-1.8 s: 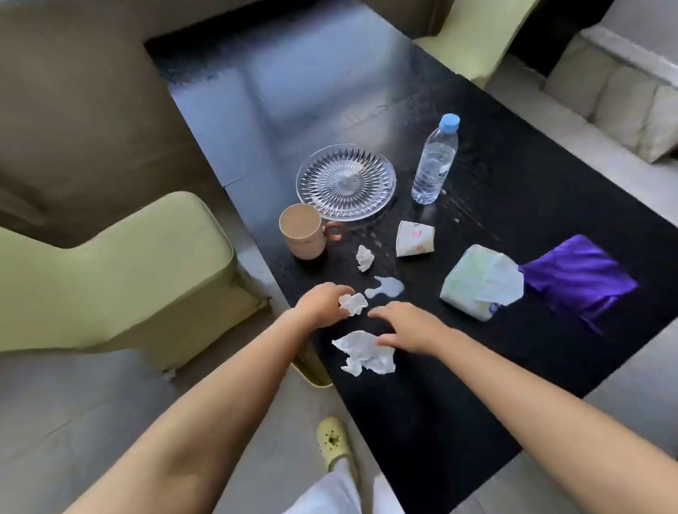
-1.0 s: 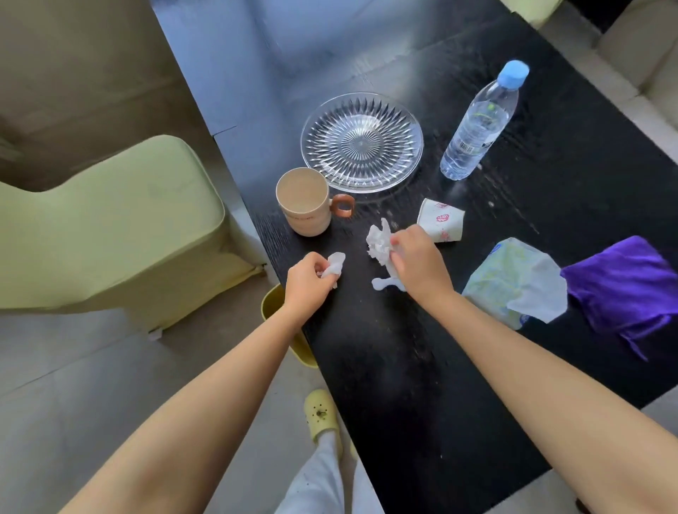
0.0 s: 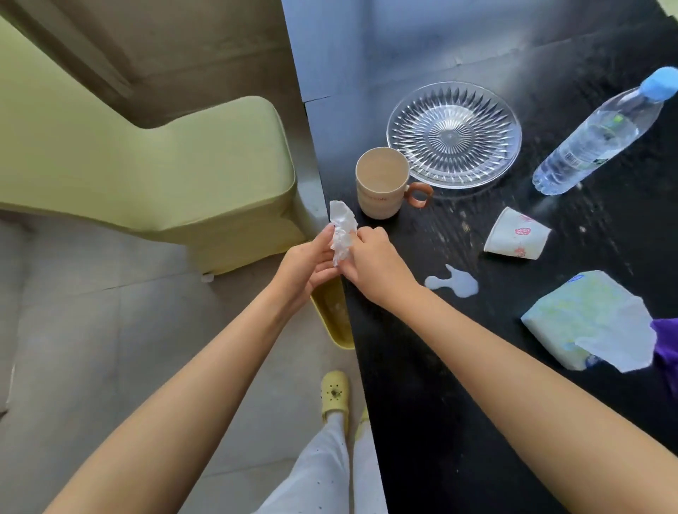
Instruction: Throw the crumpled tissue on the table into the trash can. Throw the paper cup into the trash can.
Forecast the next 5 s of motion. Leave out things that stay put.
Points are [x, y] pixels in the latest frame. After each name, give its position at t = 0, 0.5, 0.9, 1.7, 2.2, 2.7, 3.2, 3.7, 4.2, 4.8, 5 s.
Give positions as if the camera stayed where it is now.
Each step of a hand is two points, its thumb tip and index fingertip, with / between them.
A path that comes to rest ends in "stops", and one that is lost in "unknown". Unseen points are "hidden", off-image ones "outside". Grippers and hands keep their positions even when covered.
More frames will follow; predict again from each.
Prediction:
large crumpled white tissue: [341, 235] [298, 271] [324, 293] [347, 315] [312, 323] [311, 334] stops
yellow trash can: [335, 309] [335, 309] [335, 309] [333, 308] [315, 319] [310, 329] stops
white paper cup with red print: [517, 234] [517, 234] [517, 234] [517, 234] [517, 234] [517, 234] [517, 234] [517, 234] [514, 234] [486, 228] [438, 237]
left hand: [336, 231]/[347, 245] [296, 278]/[299, 275] [305, 296]/[309, 298] [304, 324]/[311, 330] [287, 327]/[288, 330] [273, 319]/[271, 317] [268, 278]/[265, 275] [388, 265]/[376, 254] [472, 247]/[465, 221] [435, 238]/[430, 226] [435, 229]/[433, 228]
right hand: [339, 251]/[348, 235] [295, 271]/[302, 271] [314, 300]/[314, 304] [340, 316]/[345, 315] [305, 328]/[312, 316] [286, 328]/[304, 314] [279, 287]/[307, 271] [436, 269]/[439, 274] [523, 244]/[545, 224] [479, 237]/[508, 213] [426, 250]/[451, 220]

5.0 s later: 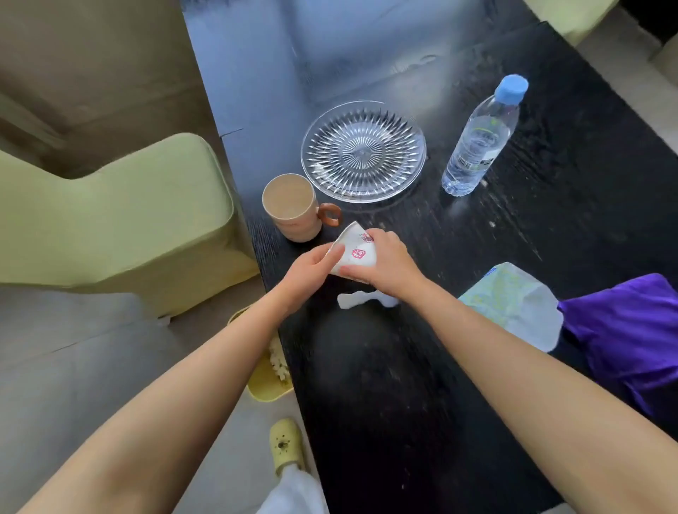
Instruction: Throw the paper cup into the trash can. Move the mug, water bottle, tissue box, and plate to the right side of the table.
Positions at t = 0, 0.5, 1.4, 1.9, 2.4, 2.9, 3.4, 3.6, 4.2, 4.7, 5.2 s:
white paper cup with red print: [354, 252] [211, 309] [282, 362] [282, 362] [282, 362] hidden hidden hidden hidden hidden hidden
beige mug with brown handle: [292, 208] [292, 208] [292, 208] [292, 208] [293, 209] [307, 204] [405, 178] [471, 162] [627, 142] [639, 149] [626, 148]
clear water bottle with blue cap: [483, 139] [483, 139] [483, 139] [483, 139] [483, 139] [483, 139] [483, 139] [483, 139] [470, 145] [548, 153] [645, 159]
left hand: [344, 247]/[347, 245] [203, 311]/[201, 312] [257, 356]/[250, 352] [248, 311]/[243, 304] [292, 243]/[250, 202] [323, 228]/[292, 188] [431, 208]/[407, 149] [488, 200]/[478, 127] [501, 157]/[469, 108] [592, 165]/[564, 108] outside
right hand: [338, 268]/[364, 235] [261, 299]/[274, 271] [270, 306]/[277, 273] [263, 302]/[271, 270] [327, 220]/[341, 218] [336, 213]/[345, 220] [451, 188]/[456, 208] [535, 175]/[536, 202] outside outside/[675, 184] [675, 195]/outside

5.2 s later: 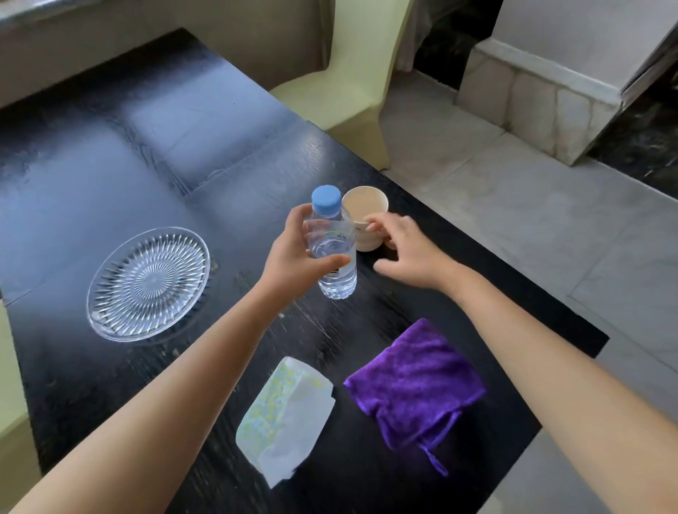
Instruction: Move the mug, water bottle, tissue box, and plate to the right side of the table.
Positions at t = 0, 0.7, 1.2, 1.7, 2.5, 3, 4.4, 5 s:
clear water bottle with blue cap: [332, 244] [424, 244] [422, 229] stops
green and white soft tissue pack: [285, 419] [285, 419] [287, 416] [281, 340] [293, 298] [334, 317] [491, 286] [491, 286]
clear patterned glass plate: [148, 283] [148, 283] [148, 283] [148, 283] [158, 278] [205, 283] [438, 333] [404, 351]
purple cloth: [415, 386] [415, 386] [415, 386] [415, 386] [415, 386] [415, 386] [415, 386] [382, 445]
left hand: [349, 260]/[322, 212] [309, 365]/[299, 329] [276, 383]/[271, 381] [245, 328]/[237, 330] [127, 327]/[119, 324] [138, 337]/[144, 336] [350, 335]/[380, 351] [343, 466]/[346, 457]
right hand: [376, 262]/[367, 221] [407, 271]/[426, 240] [409, 263]/[432, 231] [283, 314]/[285, 311] [287, 293]/[290, 286] [329, 321]/[335, 319] [531, 333]/[520, 345] [488, 360]/[474, 362]

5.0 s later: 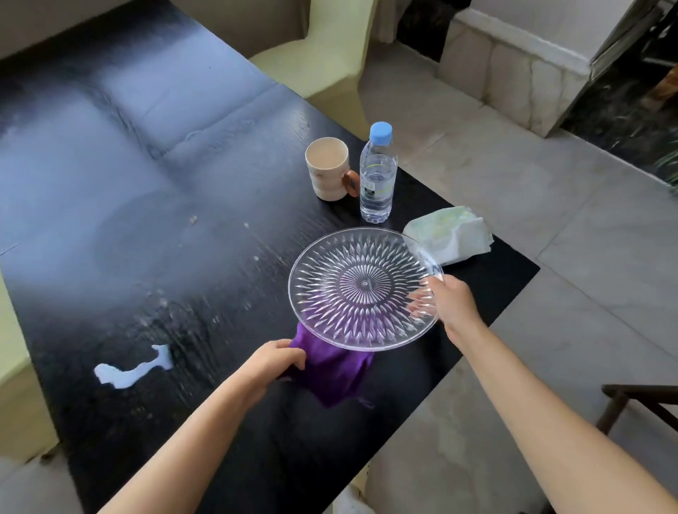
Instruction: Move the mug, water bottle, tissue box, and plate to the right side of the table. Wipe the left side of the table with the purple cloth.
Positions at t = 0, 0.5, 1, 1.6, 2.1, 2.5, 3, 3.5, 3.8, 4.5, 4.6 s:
clear patterned glass plate: [366, 288] [356, 291] [349, 284] stops
purple cloth: [337, 352] [281, 399] [276, 402] [148, 468] [114, 391] [129, 378] [122, 379] [115, 374] [115, 381] [109, 352] [125, 357]
left hand: [303, 367]/[306, 361] [242, 416]/[244, 412] [244, 414]/[241, 408] [115, 474]/[116, 462] [74, 393]/[64, 377] [120, 413]/[114, 394] [148, 462]/[118, 433] [151, 465]/[137, 436] [157, 465]/[140, 436] [152, 461]/[135, 435] [152, 460]/[137, 434]
right hand: [429, 282]/[418, 285] [411, 295]/[410, 306] [331, 328]/[322, 297] [188, 399]/[186, 393] [143, 354]/[143, 333] [128, 414]/[127, 377] [113, 413]/[100, 385] [98, 395]/[94, 368] [111, 398]/[98, 387] [111, 359]/[110, 353] [127, 366]/[126, 357]

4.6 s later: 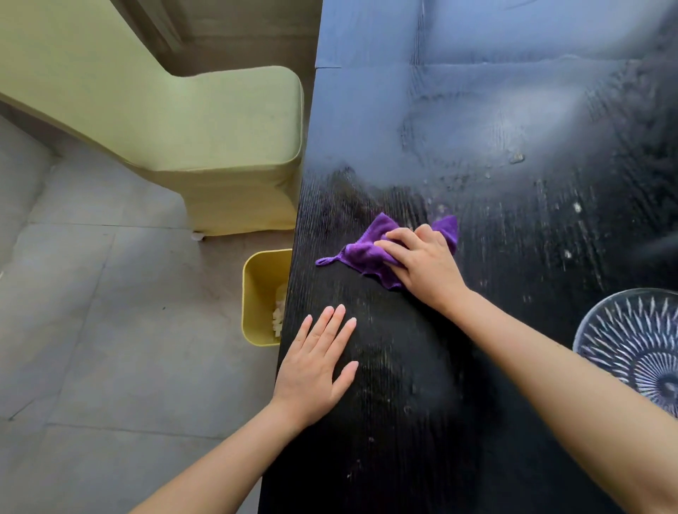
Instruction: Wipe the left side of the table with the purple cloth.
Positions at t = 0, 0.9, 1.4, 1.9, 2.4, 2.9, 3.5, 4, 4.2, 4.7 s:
purple cloth: [394, 249] [426, 212] [341, 165] [442, 149] [495, 202] [450, 301] [505, 114] [352, 136] [367, 148] [428, 223]
left hand: [354, 358]/[348, 319] [364, 271]/[352, 243] [364, 273]/[352, 240] [375, 252]/[359, 223] [375, 253]/[360, 219] [374, 255]/[358, 224] [376, 250]/[359, 223] [375, 252]/[359, 227] [374, 254]/[358, 224] [347, 338]/[327, 303]
right hand: [384, 256]/[381, 245] [418, 207]/[420, 195] [326, 157]/[329, 152] [437, 140]/[437, 137] [484, 206]/[486, 199] [443, 307]/[442, 284] [508, 95]/[510, 86] [339, 135]/[337, 130] [364, 155]/[357, 147] [425, 241]/[422, 226]

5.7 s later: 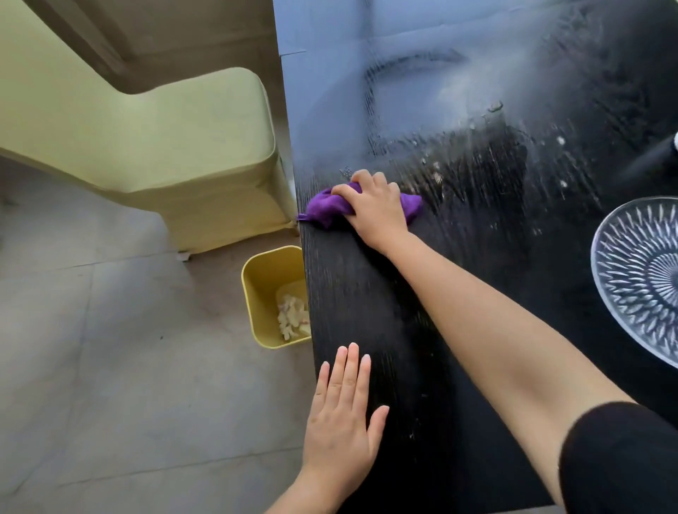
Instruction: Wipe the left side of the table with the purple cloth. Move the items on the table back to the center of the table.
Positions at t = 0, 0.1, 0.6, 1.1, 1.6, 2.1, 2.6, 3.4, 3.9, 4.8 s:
green and white soft tissue pack: hidden hidden hidden outside outside outside outside outside outside [596, 189]
clear patterned glass plate: [648, 278] [648, 278] [648, 278] [648, 278] [648, 278] [648, 278] [648, 278] [648, 278] [648, 278] [591, 276]
purple cloth: [358, 206] [343, 204] [434, 372] [450, 420] outside outside outside outside stops
left hand: [379, 399]/[360, 356] [381, 399]/[360, 353] [359, 371]/[345, 330] [428, 407]/[430, 379] [616, 399]/[643, 363] outside outside outside outside [596, 204]/[541, 178]
right hand: [342, 211]/[339, 193] [324, 207]/[322, 191] [421, 406]/[405, 368] [488, 403]/[487, 383] outside outside outside outside outside outside

